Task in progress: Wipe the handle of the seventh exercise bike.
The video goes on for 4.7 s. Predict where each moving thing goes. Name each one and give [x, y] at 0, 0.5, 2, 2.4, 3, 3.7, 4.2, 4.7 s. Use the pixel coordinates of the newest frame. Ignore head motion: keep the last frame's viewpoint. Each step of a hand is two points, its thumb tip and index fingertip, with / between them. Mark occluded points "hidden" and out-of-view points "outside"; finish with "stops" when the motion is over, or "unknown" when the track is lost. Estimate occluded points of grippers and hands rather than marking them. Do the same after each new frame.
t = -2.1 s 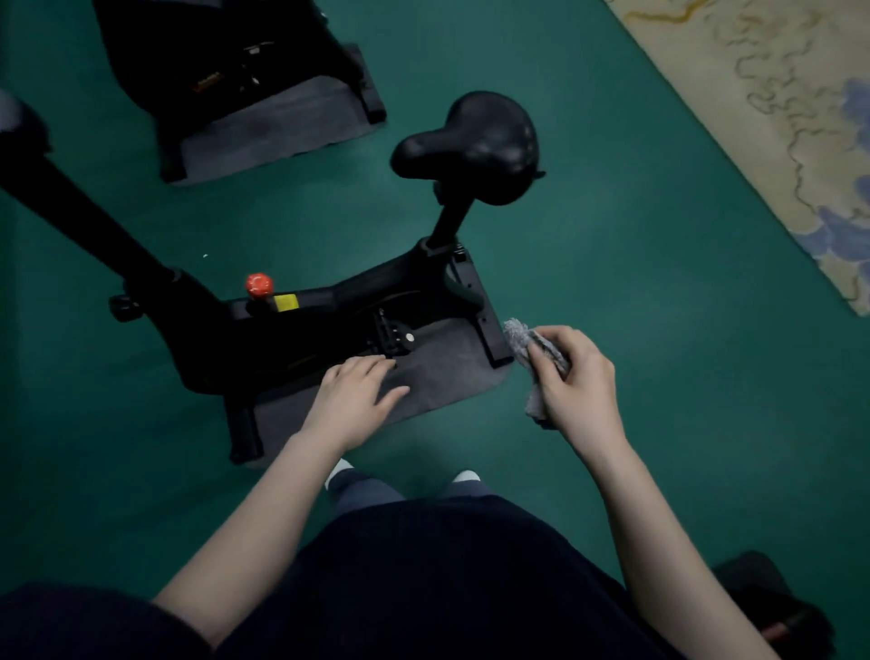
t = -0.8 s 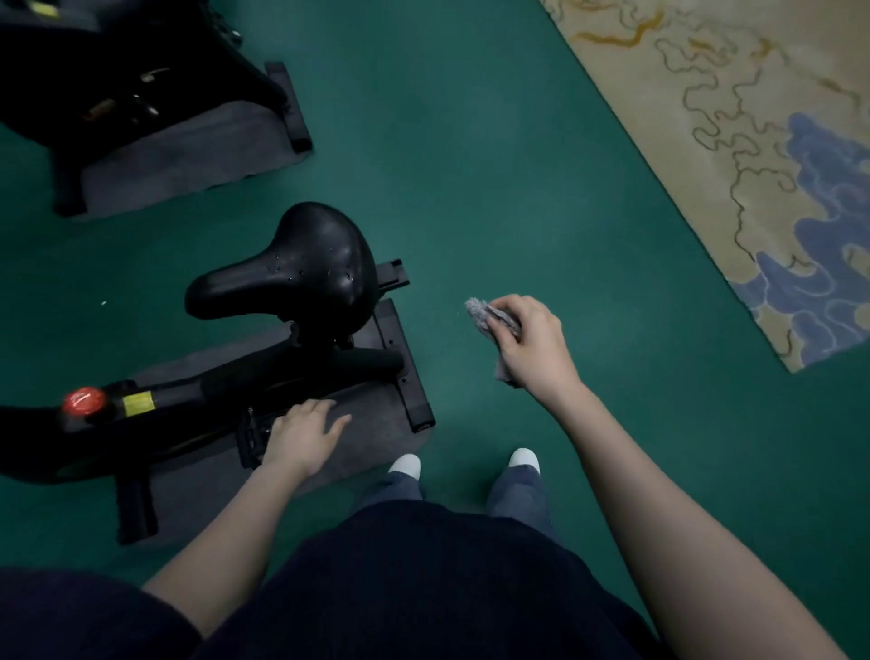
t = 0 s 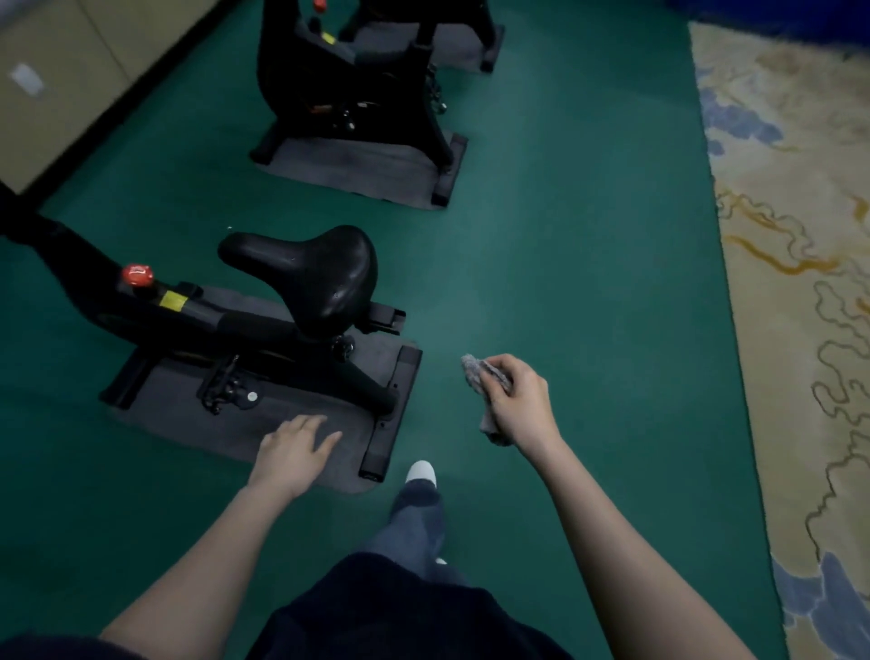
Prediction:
small grey cleaning cloth: [485, 385] [431, 301] [347, 204] [329, 226] [347, 223] [339, 229] [318, 252] [341, 288]
left hand: [336, 430]/[323, 411] [340, 386]/[324, 378] [325, 295]/[298, 314] [296, 287]/[277, 297] [314, 281]/[285, 295] [361, 273]/[291, 312] stops
right hand: [480, 370]/[480, 374] [423, 290]/[422, 295] [344, 201]/[336, 200] [332, 225]/[322, 224] [341, 221]/[334, 220] [345, 226]/[330, 225] [325, 245]/[308, 248] [351, 277]/[334, 286]

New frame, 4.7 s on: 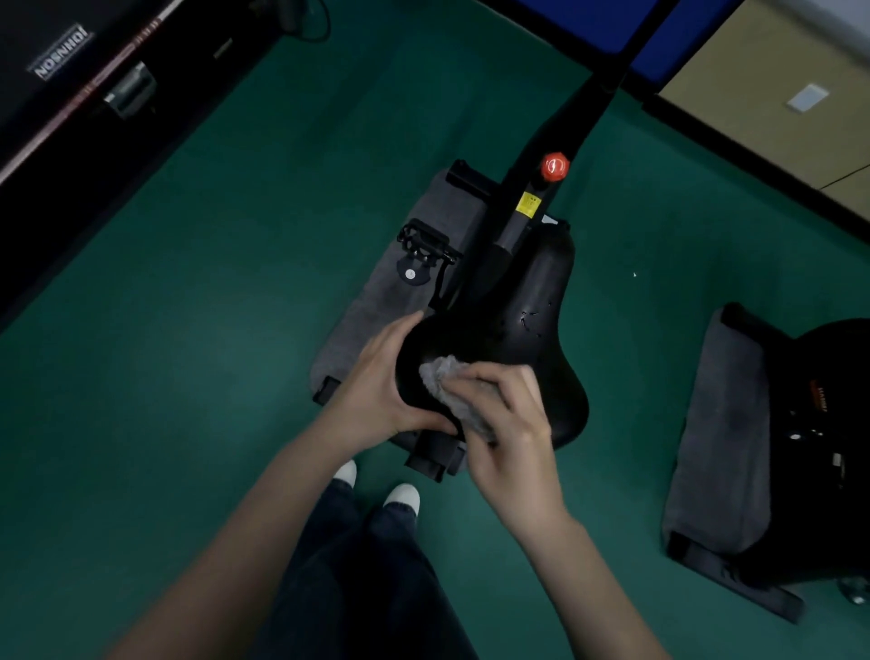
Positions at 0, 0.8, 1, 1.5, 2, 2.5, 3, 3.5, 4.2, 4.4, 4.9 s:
small grey cleaning cloth: [454, 386] [488, 325] [458, 343] [453, 314] [546, 297] [569, 234] [527, 217] [473, 286] [403, 327] [389, 351] [387, 365]
left hand: [463, 426]/[429, 312] [465, 426]/[435, 312] [462, 425]/[432, 317] [455, 419]/[431, 310] [469, 414]/[457, 305] [470, 414]/[460, 302] [473, 416]/[457, 301] [450, 423]/[418, 317] [451, 419]/[408, 369] [451, 421]/[428, 393] [474, 422]/[428, 394]
right hand: [475, 405]/[454, 375] [509, 341]/[495, 316] [475, 359]/[459, 331] [473, 326]/[453, 302] [552, 301]/[551, 279] [577, 227]/[574, 215] [534, 203]/[521, 197] [476, 283]/[471, 280] [393, 327]/[384, 328] [377, 353]/[367, 359] [370, 373]/[363, 375]

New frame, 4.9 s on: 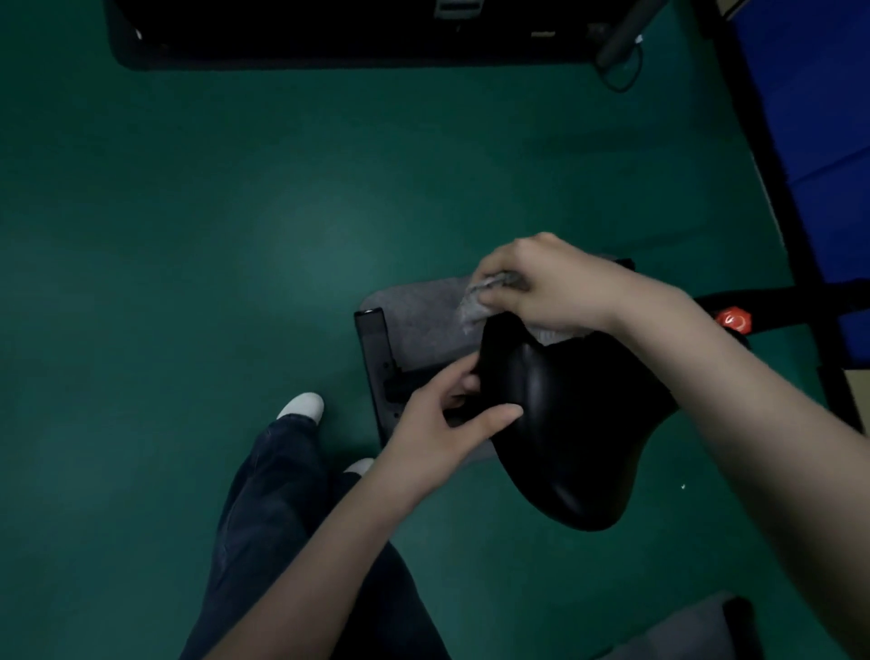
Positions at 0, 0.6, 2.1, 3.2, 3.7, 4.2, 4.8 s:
small grey cleaning cloth: [492, 299] [540, 315] [633, 498] [566, 529] [516, 484] [465, 439] [495, 459]
left hand: [522, 413]/[502, 354] [512, 437]/[492, 348] [524, 346]/[568, 297] [496, 352]/[564, 304] [501, 336]/[570, 299] [506, 325]/[564, 300] [494, 325]/[548, 299]
right hand: [475, 290]/[463, 290] [543, 308]/[528, 296] [635, 489]/[639, 468] [558, 523]/[583, 534] unknown

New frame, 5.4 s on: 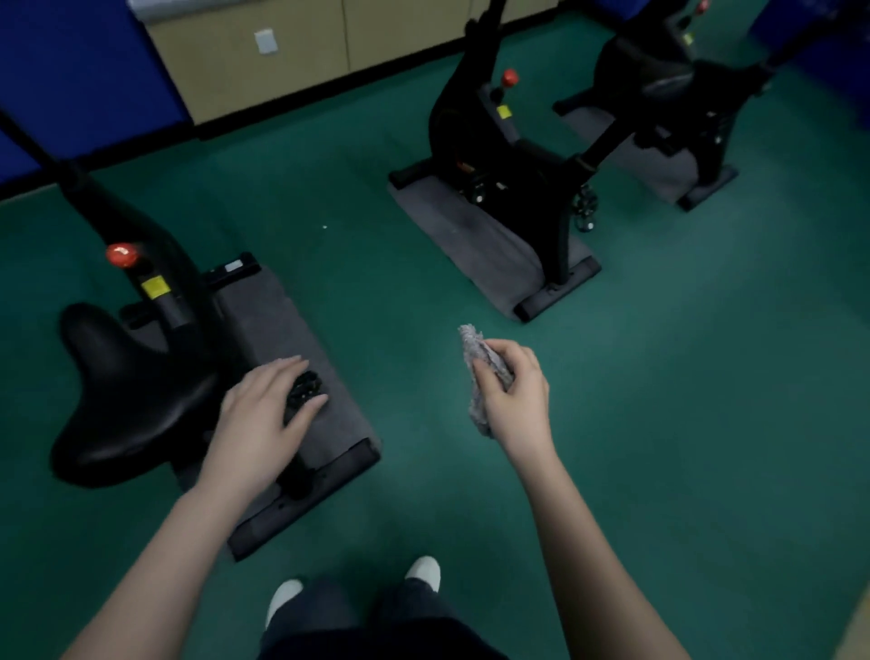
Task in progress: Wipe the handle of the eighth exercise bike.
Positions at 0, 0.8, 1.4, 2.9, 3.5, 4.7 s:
small grey cleaning cloth: [484, 370] [659, 261] [728, 217] [743, 58] [663, 25] [620, 34]
left hand: [319, 400]/[303, 366] [562, 253]/[552, 228] [635, 197]/[619, 182] [672, 57]/[641, 58] [665, 59]/[636, 70] [656, 59]/[637, 72]
right hand: [476, 360]/[475, 347] [651, 250]/[649, 250] [722, 207]/[719, 211] [740, 57]/[734, 54] [663, 26]/[658, 22] [617, 34]/[612, 32]

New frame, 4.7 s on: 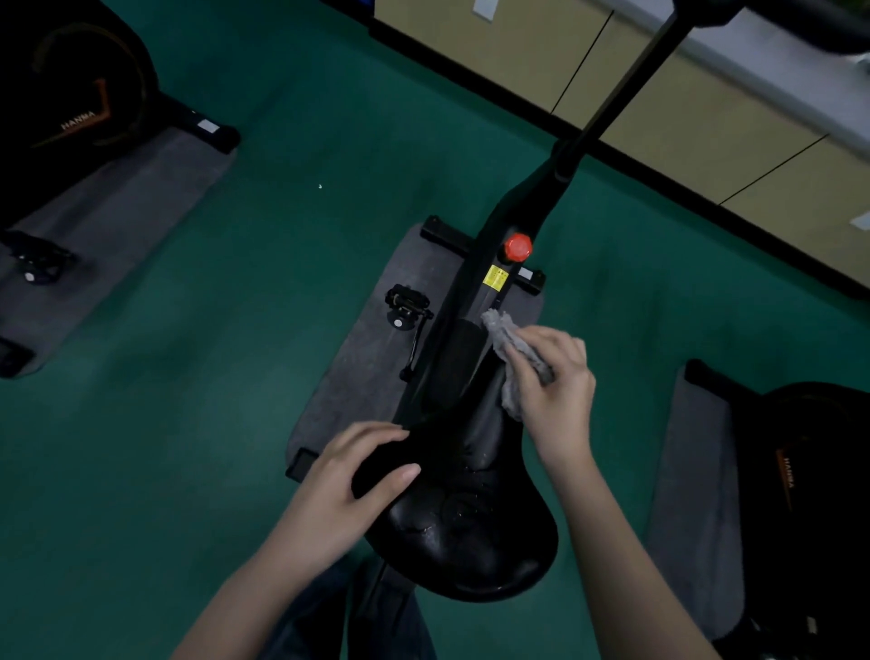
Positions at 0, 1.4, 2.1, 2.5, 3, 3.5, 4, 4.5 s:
small grey cleaning cloth: [514, 354] [530, 440] [500, 470] [542, 466] [543, 477] [543, 496] [564, 547] [531, 576]
left hand: [414, 469]/[415, 438] [414, 476]/[416, 435] [415, 481]/[415, 434] [414, 483]/[415, 436] [417, 486]/[417, 443] [417, 482]/[418, 444] [416, 484]/[420, 446] [404, 494]/[415, 448]
right hand: [507, 348]/[507, 333] [525, 437]/[531, 422] [498, 475]/[495, 457] [534, 452]/[530, 445] [534, 463]/[524, 455] [545, 490]/[530, 471] [580, 550]/[572, 529] [527, 592]/[548, 568]

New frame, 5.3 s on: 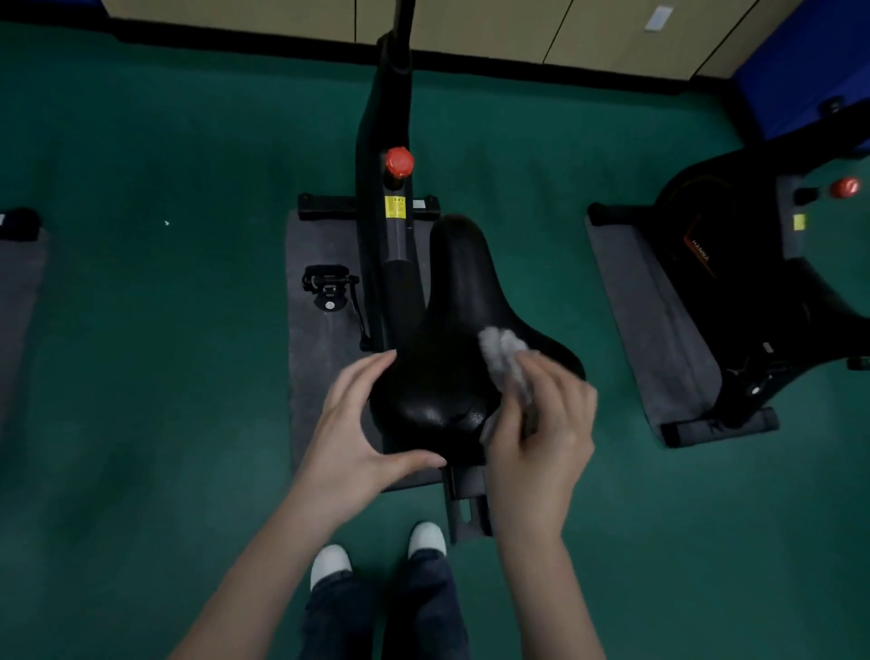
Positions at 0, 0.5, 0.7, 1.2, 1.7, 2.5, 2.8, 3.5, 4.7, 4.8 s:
small grey cleaning cloth: [506, 370] [426, 367] [413, 329] [448, 394] [395, 367] [367, 396] [393, 446] [378, 440] [409, 340] [428, 332]
left hand: [454, 467]/[408, 351] [456, 462]/[395, 363] [449, 460]/[389, 360] [442, 456]/[387, 367] [443, 453]/[380, 373] [486, 451]/[407, 430] [511, 443]/[429, 438] [558, 429]/[482, 433] [570, 435]/[507, 429] [571, 439]/[507, 431]
right hand: [515, 385]/[514, 356] [452, 379]/[429, 355] [428, 325]/[412, 318] [470, 420]/[453, 387] [418, 376]/[396, 353] [348, 398]/[344, 404] [385, 452]/[373, 460] [370, 449]/[365, 453] [388, 338]/[400, 341] [414, 327]/[413, 329]

